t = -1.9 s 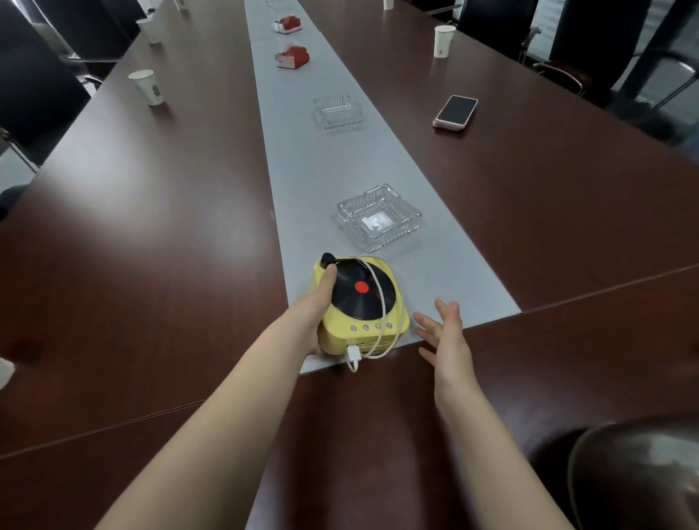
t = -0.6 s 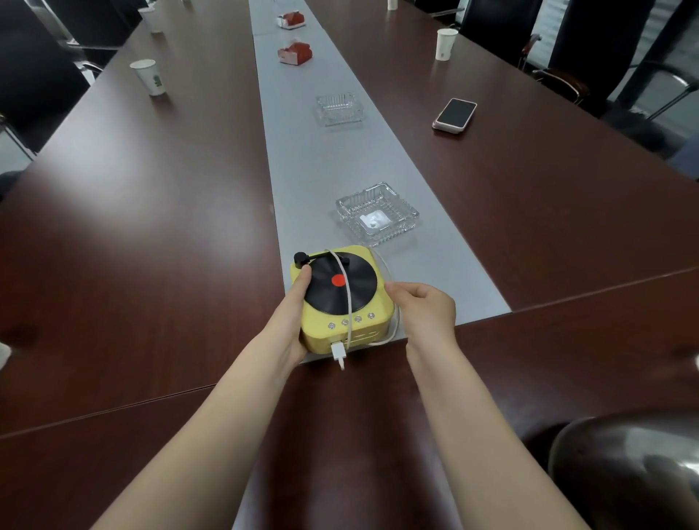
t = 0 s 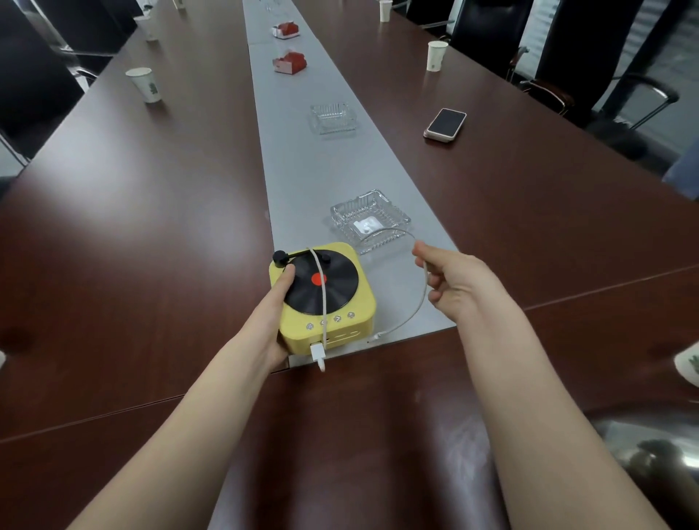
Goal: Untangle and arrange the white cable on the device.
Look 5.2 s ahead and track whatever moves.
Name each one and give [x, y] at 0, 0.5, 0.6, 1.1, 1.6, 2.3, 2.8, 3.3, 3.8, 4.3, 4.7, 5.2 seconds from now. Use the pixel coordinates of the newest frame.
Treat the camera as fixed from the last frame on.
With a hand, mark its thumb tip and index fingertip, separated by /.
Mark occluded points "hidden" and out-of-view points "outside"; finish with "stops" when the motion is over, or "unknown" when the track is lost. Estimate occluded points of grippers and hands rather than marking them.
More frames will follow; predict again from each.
yellow turntable-style speaker: [322, 298] [312, 298] [311, 294] [318, 292] [325, 292] [328, 295] [324, 298] [307, 292] [309, 298] [307, 299] [304, 303] [297, 309]
white cable: [366, 279] [387, 268] [385, 276] [379, 292] [385, 293] [372, 310] [416, 302] [411, 337] [414, 343] [402, 337] stops
left hand: [298, 267]/[318, 278] [295, 268]/[309, 277] [294, 264]/[308, 273] [302, 263]/[316, 271] [308, 262]/[322, 271] [311, 268]/[323, 276] [304, 268]/[319, 276] [287, 264]/[306, 274] [289, 271]/[307, 277] [288, 269]/[303, 280] [265, 281]/[283, 289] [250, 292]/[272, 300]
right hand: [409, 247]/[414, 255] [452, 260]/[457, 268] [451, 274]/[456, 282] [442, 321]/[444, 329] [421, 257]/[423, 272] [347, 259]/[353, 268] [397, 243]/[403, 252] [433, 297]/[441, 306] [463, 326]/[468, 318] [354, 275]/[341, 293] [346, 281]/[328, 299] [336, 291]/[323, 306]

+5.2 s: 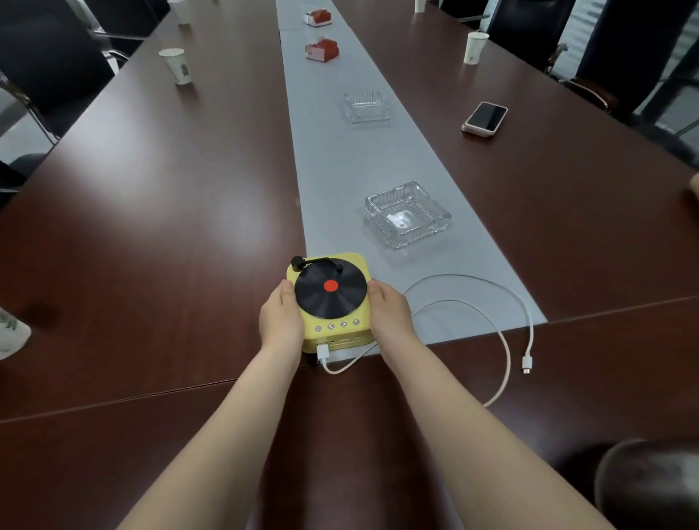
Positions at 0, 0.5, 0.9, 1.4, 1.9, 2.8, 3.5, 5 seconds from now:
white cable: [461, 339] [461, 339] [472, 344] [461, 343] [505, 344] [515, 354] [622, 522] hidden
left hand: [282, 281]/[304, 291] [330, 235]/[337, 230] [443, 290]/[465, 306] [454, 309]/[464, 330] [457, 240]/[468, 279] [463, 276]/[485, 283] [498, 354]/[520, 369] unknown
right hand: [373, 285]/[359, 301] [455, 248]/[443, 248] [527, 293]/[519, 302] [543, 341]/[536, 328] [554, 330]/[553, 303] [519, 307]/[473, 338] [506, 405]/[488, 422] unknown

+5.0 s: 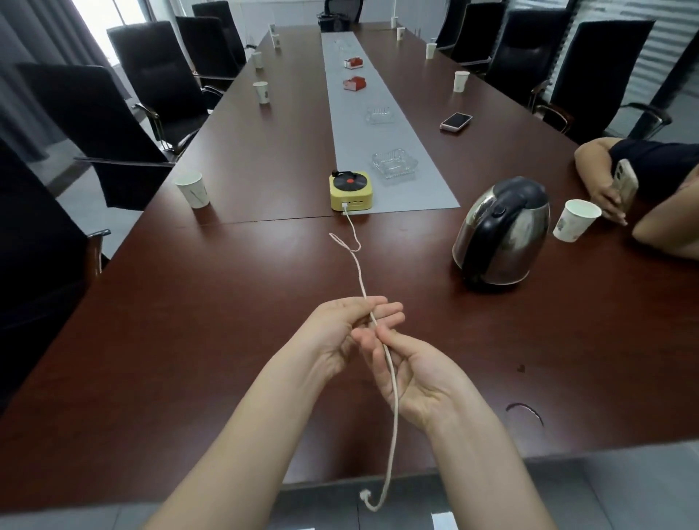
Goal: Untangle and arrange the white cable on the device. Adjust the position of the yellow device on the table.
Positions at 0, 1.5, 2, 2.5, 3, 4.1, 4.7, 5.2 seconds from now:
white cable: [369, 308] [375, 329] [395, 321] [395, 323] [371, 336] stops
left hand: [376, 303]/[387, 305] [393, 433]/[391, 433] [395, 437]/[401, 452] [404, 447]/[398, 461] [394, 447]/[391, 461] [316, 166]/[317, 168] [334, 176]/[324, 184] [342, 193]/[327, 187]
right hand: [368, 325]/[350, 335] [377, 459]/[376, 469] [394, 498]/[394, 508] [399, 505]/[400, 518] [407, 486]/[416, 503] [359, 163]/[359, 177] [370, 173]/[378, 182] [366, 188]/[370, 185]

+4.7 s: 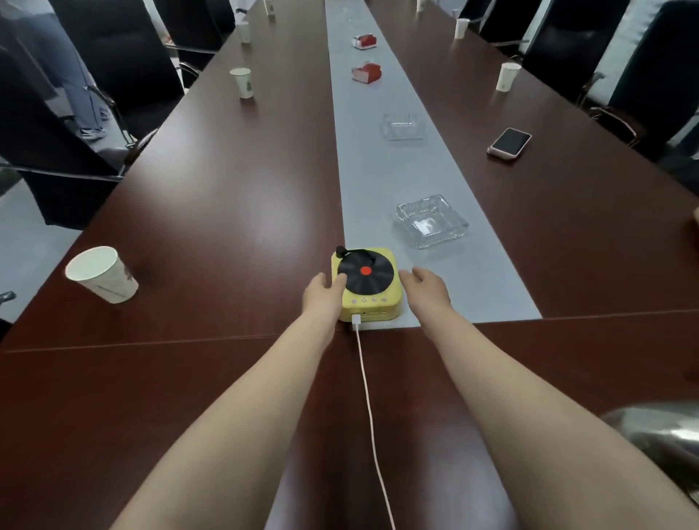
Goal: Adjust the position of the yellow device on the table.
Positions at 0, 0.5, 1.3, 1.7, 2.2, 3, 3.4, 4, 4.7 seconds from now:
left hand: [341, 274]/[323, 273] [353, 291]/[329, 272] [356, 295]/[337, 274] [355, 293]/[326, 270] [356, 294]/[330, 269] [355, 296]/[337, 272] stops
right hand: [404, 271]/[414, 276] [393, 283]/[398, 270] stops

